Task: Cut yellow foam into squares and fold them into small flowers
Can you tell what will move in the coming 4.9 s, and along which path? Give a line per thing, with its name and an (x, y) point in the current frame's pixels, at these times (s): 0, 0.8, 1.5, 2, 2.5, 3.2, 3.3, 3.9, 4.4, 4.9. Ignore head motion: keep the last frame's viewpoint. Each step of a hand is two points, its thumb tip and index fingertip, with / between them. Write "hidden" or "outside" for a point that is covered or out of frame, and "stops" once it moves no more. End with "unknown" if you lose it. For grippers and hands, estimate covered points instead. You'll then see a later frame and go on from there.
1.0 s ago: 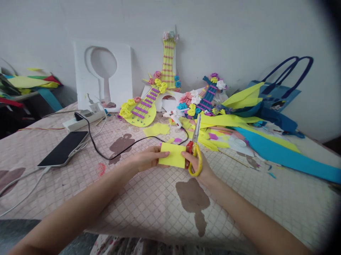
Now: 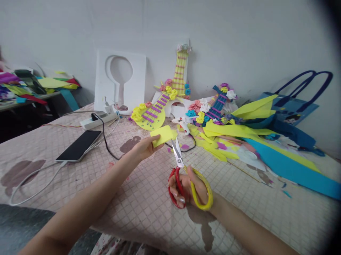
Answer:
left hand: (160, 137)/(160, 134) (164, 139)/(166, 136) (165, 140)/(166, 137) (165, 139)/(166, 136) (167, 141)/(168, 137) (165, 139)/(167, 135) (165, 139)/(167, 135) (166, 141)/(168, 137) (165, 140)/(167, 137) (167, 143)/(169, 139)
right hand: (188, 165)/(171, 186) (194, 162)/(176, 182) (195, 161)/(181, 184) (192, 162)/(183, 184) (194, 162)/(180, 186) (195, 163)/(177, 185) (195, 162)/(177, 185) (194, 162)/(181, 185) (194, 165)/(182, 185) (195, 162)/(180, 185)

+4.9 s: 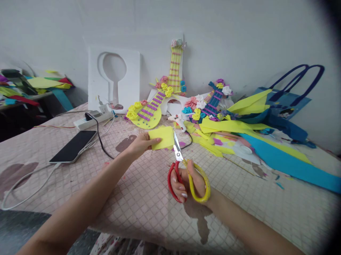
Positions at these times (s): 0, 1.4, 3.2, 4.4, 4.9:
red and yellow handled scissors: (183, 166) (184, 165) (195, 157) (199, 154) (194, 154)
stack of yellow foam squares: (162, 137) (163, 139) (172, 154) (176, 149) (175, 174)
left hand: (162, 140)/(164, 137) (163, 142)/(166, 138) (169, 149)/(169, 152) (176, 148)/(175, 146) (178, 167)/(180, 157)
right hand: (190, 158)/(176, 181) (191, 158)/(179, 180) (181, 160)/(185, 161) (187, 154)/(189, 158) (182, 160)/(184, 163)

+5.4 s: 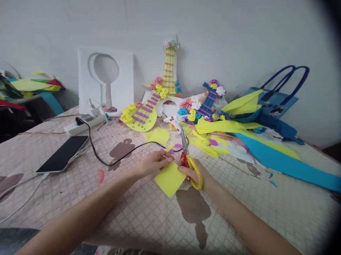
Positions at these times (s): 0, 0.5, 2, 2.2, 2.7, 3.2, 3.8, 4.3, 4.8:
red and yellow handled scissors: (188, 158) (196, 154) (193, 157) (192, 157) (193, 156) (181, 171) (176, 178) (175, 178) (177, 175)
stack of yellow foam squares: (170, 178) (174, 161) (170, 159) (169, 157) (170, 158) (156, 140) (151, 136) (151, 136) (156, 139)
left hand: (175, 161)/(175, 162) (173, 161)/(171, 157) (171, 156)/(173, 154) (170, 155)/(171, 153) (172, 158)/(174, 155) (156, 140)/(157, 138) (153, 136)/(153, 135) (152, 136)/(153, 134) (157, 139)/(159, 137)
right hand: (178, 168)/(180, 170) (184, 157)/(186, 159) (180, 160)/(182, 164) (181, 159)/(181, 164) (180, 160)/(183, 164) (187, 163)/(168, 180) (181, 169)/(162, 194) (180, 168)/(162, 194) (183, 166)/(163, 188)

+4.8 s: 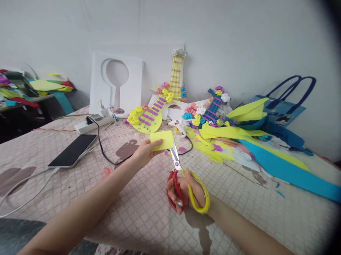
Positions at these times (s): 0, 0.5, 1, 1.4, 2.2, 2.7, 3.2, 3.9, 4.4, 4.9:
left hand: (163, 141)/(164, 139) (166, 144)/(167, 139) (166, 144)/(167, 140) (166, 145)/(168, 141) (166, 144)/(166, 140) (166, 144)/(166, 139) (166, 144)/(166, 139) (165, 142)/(165, 137) (167, 146)/(169, 139) (166, 145)/(168, 140)
right hand: (188, 168)/(168, 189) (190, 165)/(172, 184) (191, 165)/(172, 185) (192, 165)/(174, 187) (190, 167)/(176, 188) (191, 167)/(177, 187) (190, 168)/(178, 187) (189, 170)/(177, 187) (193, 167)/(178, 187) (194, 168)/(180, 188)

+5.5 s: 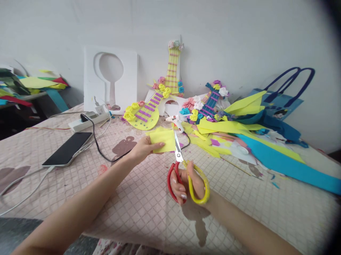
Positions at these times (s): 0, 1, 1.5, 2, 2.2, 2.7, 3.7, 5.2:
red and yellow handled scissors: (183, 167) (184, 165) (194, 155) (199, 152) (204, 152) (213, 150) (215, 152) (215, 152)
stack of yellow foam squares: (163, 141) (164, 144) (145, 127) (153, 137) (161, 150) (164, 154) (169, 169) (169, 168)
left hand: (165, 145)/(167, 139) (166, 148)/(169, 143) (147, 127)/(147, 124) (154, 135)/(149, 138) (161, 147)/(155, 150) (163, 151)/(159, 152) (160, 138)/(159, 137) (161, 133)/(163, 126)
right hand: (191, 159)/(176, 182) (193, 159)/(179, 181) (195, 152)/(186, 164) (198, 155)/(204, 152) (204, 155)/(209, 151) (212, 151)/(220, 150) (175, 183)/(168, 170) (176, 178)/(170, 171)

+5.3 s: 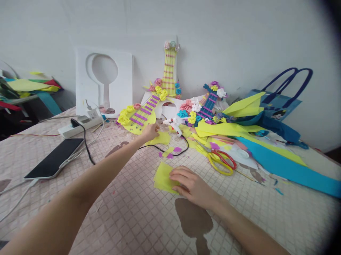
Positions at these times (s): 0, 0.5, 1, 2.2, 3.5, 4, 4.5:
stack of yellow foam squares: (166, 178) (166, 178) (166, 179) (166, 179) (167, 181) (168, 177) (164, 144)
left hand: (158, 136)/(160, 130) (155, 126)/(154, 127) (149, 129)/(150, 125) (150, 134)/(150, 129) (165, 175)/(163, 168) (162, 170)/(161, 168) (161, 144)/(159, 138)
right hand: (174, 189)/(167, 181) (173, 189)/(168, 181) (173, 189)/(168, 182) (174, 187)/(169, 180) (178, 176)/(180, 175) (176, 175)/(176, 169) (180, 163)/(181, 162)

